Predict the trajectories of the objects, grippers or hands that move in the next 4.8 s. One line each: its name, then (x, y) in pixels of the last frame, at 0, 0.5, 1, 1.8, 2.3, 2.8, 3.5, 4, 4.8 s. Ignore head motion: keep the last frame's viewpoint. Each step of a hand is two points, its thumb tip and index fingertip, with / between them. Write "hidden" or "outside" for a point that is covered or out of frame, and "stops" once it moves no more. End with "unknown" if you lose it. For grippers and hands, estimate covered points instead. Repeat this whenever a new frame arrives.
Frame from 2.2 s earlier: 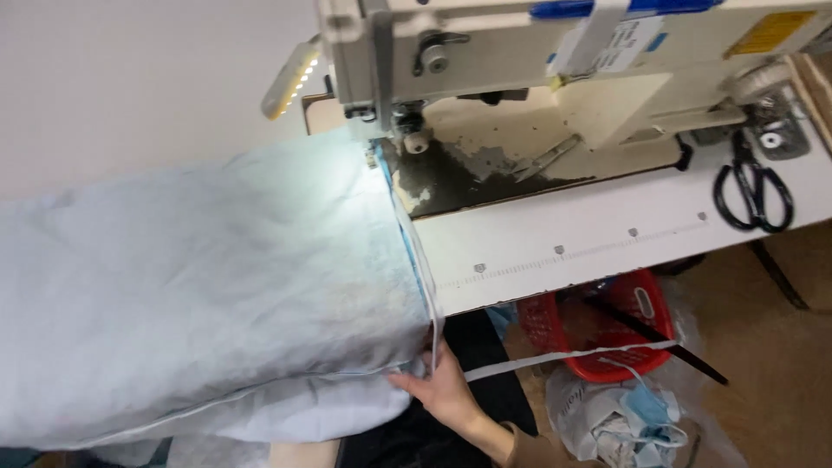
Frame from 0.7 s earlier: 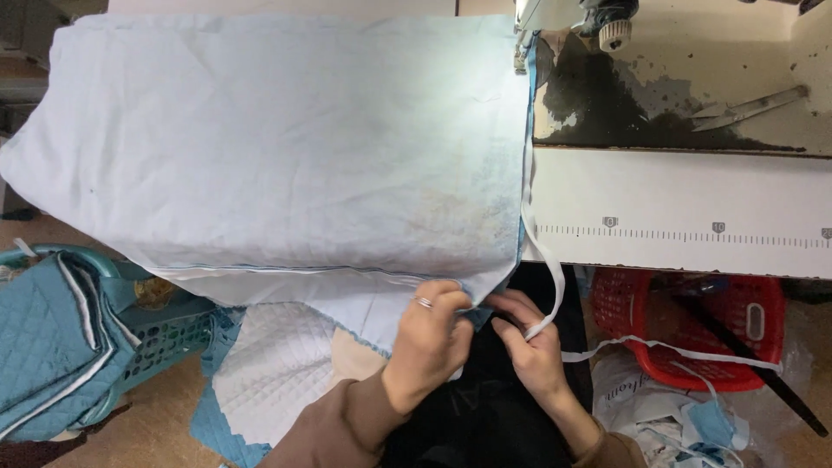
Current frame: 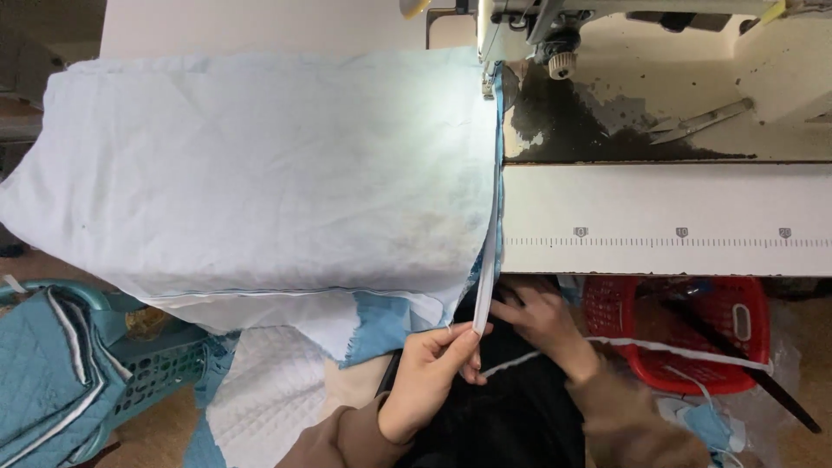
light blue zippered cushion cover: (286, 214) (295, 236) (289, 245) (281, 228) (215, 184) (218, 149) (236, 16) (285, 65) (283, 94)
long white piping tape: (482, 312) (493, 379) (504, 399) (492, 420) hidden hidden (495, 145) (517, 217) (510, 201)
left hand: (476, 334)/(491, 338) (498, 417)/(510, 435) (466, 367)/(462, 353) (472, 264)/(456, 276) (480, 49)/(471, 36) (487, 6)/(460, 4) outside (120, 52)/(90, 24) (66, 157)/(87, 179)
right hand: (499, 305)/(480, 300) (468, 358)/(480, 365) (486, 382)/(496, 378) (488, 375)/(484, 376) unknown

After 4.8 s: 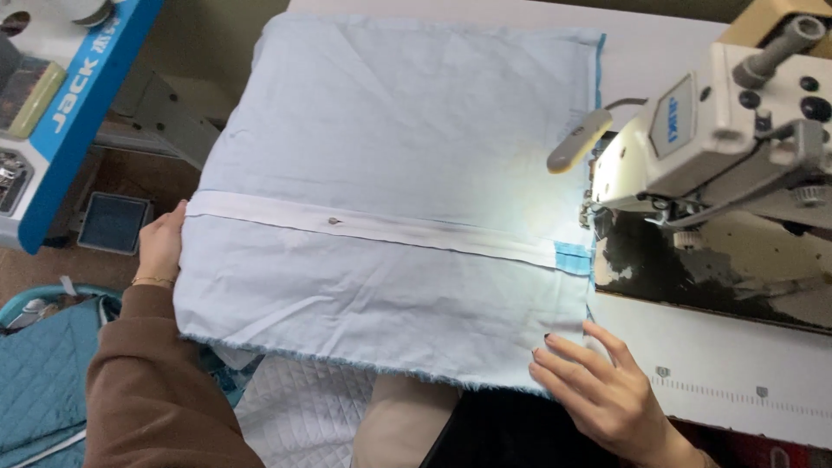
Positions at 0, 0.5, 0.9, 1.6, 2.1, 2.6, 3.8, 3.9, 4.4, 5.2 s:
light blue zippered cushion cover: (403, 195) (411, 190) (426, 193) (457, 194) (454, 193) (448, 183) (445, 182) (445, 184) (436, 186) (421, 186)
long white piping tape: (616, 347) (615, 337) (647, 362) (615, 359) (620, 377) (626, 385) (619, 371) (619, 371) (607, 374) (601, 374)
metal thread snips: (788, 287) (788, 287) (788, 287) (788, 287) (788, 287) (663, 317) (601, 315) (601, 316) (607, 322) (597, 321)
left hand: (186, 203)/(195, 223) (163, 189)/(158, 205) (593, 413)/(602, 345) (602, 357)/(600, 344) (582, 338)/(606, 323) (601, 323)/(619, 331) (596, 332)/(588, 278) (596, 333)/(588, 279) (589, 338)/(588, 281) (584, 341)/(583, 284)
right hand: (550, 381)/(535, 371) (567, 391)/(562, 387) (609, 361)/(643, 320) (596, 390)/(597, 366) (782, 355)/(755, 330) (687, 319)/(671, 294) (617, 311)/(618, 311) (615, 312)/(617, 312) (623, 321)/(630, 321) (609, 320)/(622, 322)

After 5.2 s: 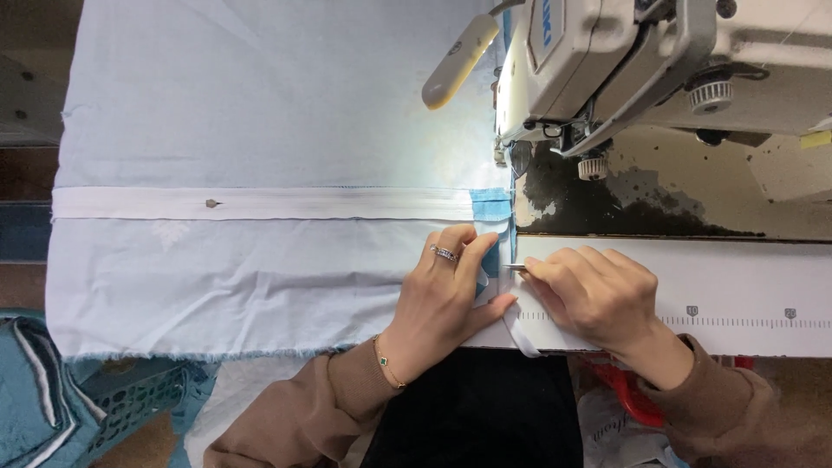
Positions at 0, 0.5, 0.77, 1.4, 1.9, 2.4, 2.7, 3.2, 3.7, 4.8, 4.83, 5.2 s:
light blue zippered cushion cover: (286, 149) (287, 151) (286, 150) (294, 144) (307, 151) (311, 149) (296, 146) (289, 125) (288, 71) (293, 102) stops
long white piping tape: (519, 331) (520, 331) (520, 331) (506, 309) (514, 320) (525, 311) (531, 340) (528, 326) (543, 286) (512, 270) (513, 270) (520, 288)
metal thread snips: (523, 268) (515, 270) (629, 246) (695, 218) stops
left hand: (504, 296)/(492, 236) (505, 293)/(491, 236) (506, 290)/(491, 236) (481, 273)/(486, 243) (503, 280)/(510, 286) (517, 289)/(521, 290) (484, 301)/(482, 298) (497, 124)/(477, 110) (481, 46)/(482, 23) (49, 184)/(81, 194) (42, 184)/(71, 193) (63, 178)/(49, 201)
right hand: (527, 270)/(539, 270) (521, 267)/(528, 267) (602, 242)/(622, 234) (501, 342)/(493, 317) (496, 350)/(493, 338) (515, 358)/(511, 343) (517, 298)/(510, 272) (506, 290)/(497, 263) (515, 230)/(493, 207) (525, 242)/(492, 227) (529, 243)/(495, 228) (507, 241)/(485, 230)

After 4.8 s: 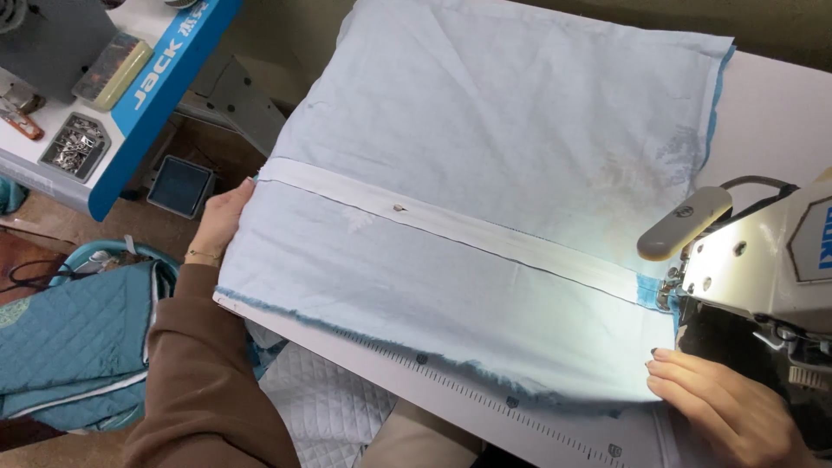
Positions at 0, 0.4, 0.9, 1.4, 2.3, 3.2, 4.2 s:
light blue zippered cushion cover: (481, 189) (481, 190) (512, 186) (545, 189) (508, 176) (512, 138) (478, 169)
long white piping tape: (666, 436) (677, 464) outside outside outside outside (679, 413)
left hand: (252, 183)/(262, 192) (267, 182)/(250, 196) (669, 371)/(644, 382) (678, 386)/(660, 381) (685, 279)/(689, 233) (665, 195)/(665, 184) (503, 132)/(489, 87)
right hand: (696, 417)/(650, 379) (669, 403)/(646, 382) (699, 434)/(677, 410) outside/(672, 445) (657, 422)/(660, 377) (666, 374)/(670, 336) (684, 453)/(700, 402)

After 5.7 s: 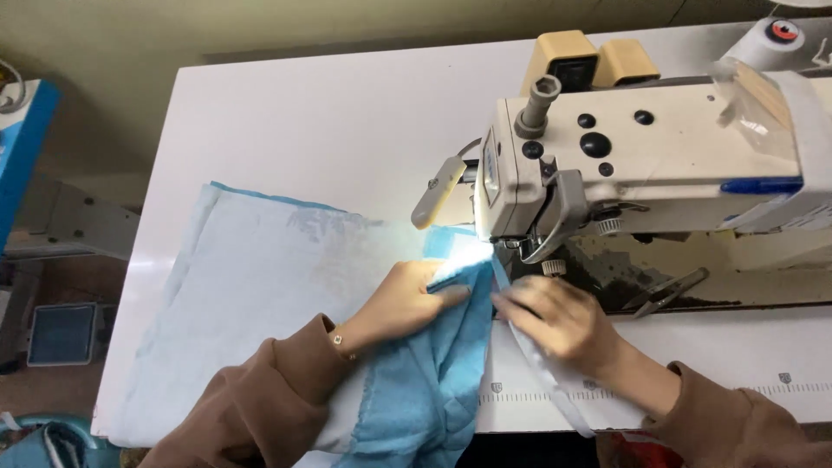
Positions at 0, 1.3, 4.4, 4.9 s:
light blue zippered cushion cover: (312, 331) (320, 323) (317, 338) (327, 394)
long white piping tape: (539, 371) (504, 384) (543, 400) (506, 433)
left hand: (473, 286)/(450, 297) (471, 281)/(472, 277) (472, 363)/(453, 323) (306, 381)/(289, 350)
right hand: (508, 319)/(496, 306) (503, 276)/(492, 250) outside/(553, 440) outside/(453, 445)

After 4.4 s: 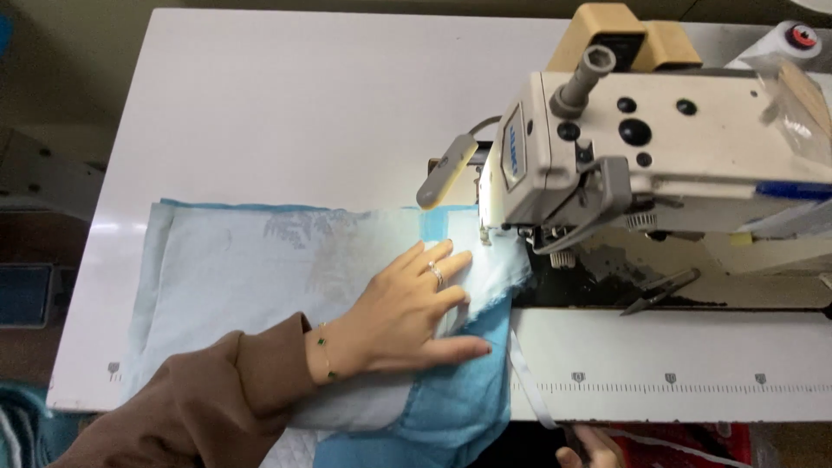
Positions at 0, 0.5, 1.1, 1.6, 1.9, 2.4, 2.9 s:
light blue zippered cushion cover: (312, 319) (321, 378) (312, 405) (314, 410) stops
long white piping tape: (530, 387) (497, 420) outside outside outside stops
left hand: (483, 355)/(461, 311) (300, 364)/(282, 330) (277, 328)/(256, 269) outside outside outside outside
right hand: (550, 455)/(538, 426) (429, 463)/(443, 430) outside outside outside outside outside

